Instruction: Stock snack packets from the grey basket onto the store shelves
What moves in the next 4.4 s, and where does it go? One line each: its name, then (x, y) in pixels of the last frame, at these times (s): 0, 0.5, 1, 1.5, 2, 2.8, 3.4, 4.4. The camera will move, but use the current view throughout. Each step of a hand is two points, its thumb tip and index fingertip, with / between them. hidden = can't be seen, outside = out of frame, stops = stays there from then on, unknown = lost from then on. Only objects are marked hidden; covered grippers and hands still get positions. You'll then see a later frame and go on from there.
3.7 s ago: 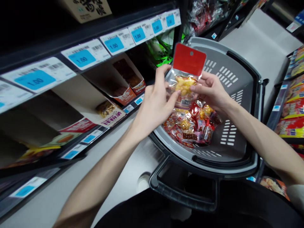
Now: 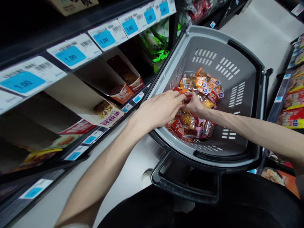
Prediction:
red-topped clear packet of yellow chicken snack: (183, 101) (184, 90) (176, 81) (185, 70) (183, 73) (179, 79) (179, 80) (177, 77)
left hand: (180, 106)/(184, 103) (187, 108)/(185, 91) (175, 91)/(179, 78) (178, 86)/(167, 76) (182, 86)/(172, 82) (178, 87)/(177, 82) (176, 87)/(175, 83) (177, 90)/(169, 77)
right hand: (178, 108)/(186, 96) (180, 91)/(190, 84) (179, 88)/(184, 82) (179, 84)/(177, 80) (178, 90)/(181, 81) (178, 96)/(181, 81) (177, 100)/(183, 82) (174, 98)/(179, 87)

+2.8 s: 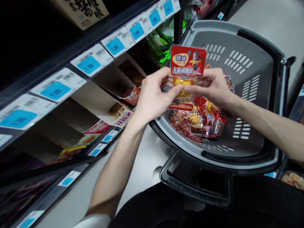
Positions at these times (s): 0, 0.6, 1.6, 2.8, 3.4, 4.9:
red-topped clear packet of yellow chicken snack: (185, 78) (185, 79) (184, 76) (184, 78) (174, 70) hidden
left hand: (184, 86)/(183, 81) (183, 86)/(181, 82) (184, 89)/(175, 77) (182, 91)/(177, 80) (180, 87)/(173, 72) unknown
right hand: (184, 95)/(187, 80) (184, 99)/(189, 81) (180, 98)/(185, 86) (179, 97)/(181, 88) (185, 112)/(183, 106) (191, 109)/(187, 109)

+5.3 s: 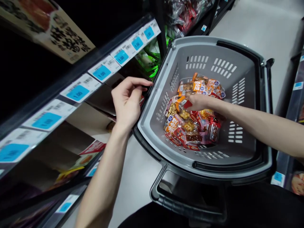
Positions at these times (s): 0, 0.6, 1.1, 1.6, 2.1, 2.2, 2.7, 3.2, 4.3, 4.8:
red-topped clear packet of yellow chicken snack: (186, 110) (188, 113) (187, 116) (179, 98) (169, 89) (166, 91) (164, 90) (165, 88) (169, 94) (171, 98)
left hand: (142, 87)/(150, 85) (176, 117)/(185, 107) (173, 118)/(184, 106) (165, 103)/(168, 74) (171, 101)/(159, 83) (170, 101)/(162, 87) (170, 101)/(160, 82) (171, 104)/(161, 85) (170, 102)/(166, 97) (169, 103)/(167, 102)
right hand: (188, 110)/(186, 97) (189, 122)/(184, 120) (187, 128)/(186, 124) (183, 105)/(192, 100) (166, 99)/(175, 91) (165, 102)/(173, 92) (169, 110)/(173, 97) (169, 108)/(171, 96) (166, 94)/(175, 100) (169, 97)/(174, 99)

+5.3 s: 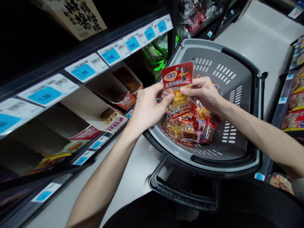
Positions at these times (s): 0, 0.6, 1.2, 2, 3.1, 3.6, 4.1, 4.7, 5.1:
red-topped clear packet of yellow chicken snack: (179, 91) (178, 90) (178, 90) (92, 89) hidden (129, 82) stops
red-topped clear packet of yellow chicken snack: hidden hidden hidden hidden hidden hidden (186, 117) (185, 89) (188, 88)
left hand: (174, 96)/(175, 93) (176, 92)/(170, 93) (173, 88)/(167, 91) (97, 64)/(109, 80) unknown
right hand: (178, 89)/(180, 92) (185, 70)/(179, 89) (186, 68)/(178, 87) (182, 74)/(176, 89) (179, 96)/(178, 101) (182, 120)/(173, 116) (182, 123)/(178, 120) unknown

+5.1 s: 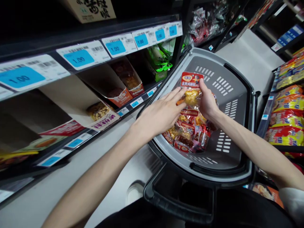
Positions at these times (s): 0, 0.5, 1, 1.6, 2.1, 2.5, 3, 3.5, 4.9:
red-topped clear packet of yellow chicken snack: (191, 94) (190, 95) (189, 96) (190, 97) (189, 99) (187, 98) (184, 105) (185, 98) (177, 92)
left hand: (178, 113)/(186, 106) (178, 114)/(187, 110) (179, 116)/(187, 114) (179, 116)/(182, 113) (177, 116)/(179, 114) (177, 117)/(180, 112) (181, 120)/(191, 93) (188, 116)/(187, 91) (173, 98)/(174, 82)
right hand: (192, 77)/(180, 84) (193, 76)/(180, 88) (189, 80)/(181, 90) (178, 96)/(184, 91) (178, 97)/(184, 91) (180, 93)/(183, 92) (183, 88)/(176, 93) (191, 82)/(185, 87) (177, 103)/(183, 98)

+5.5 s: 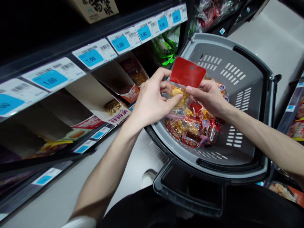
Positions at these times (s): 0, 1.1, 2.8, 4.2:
red-topped clear packet of yellow chicken snack: (182, 88) (174, 81) hidden (139, 73)
left hand: (181, 94)/(179, 77) (175, 83)/(165, 68) unknown
right hand: (184, 90)/(188, 91) (186, 93)/(188, 87) (198, 74)/(198, 76) (185, 123)/(182, 118)

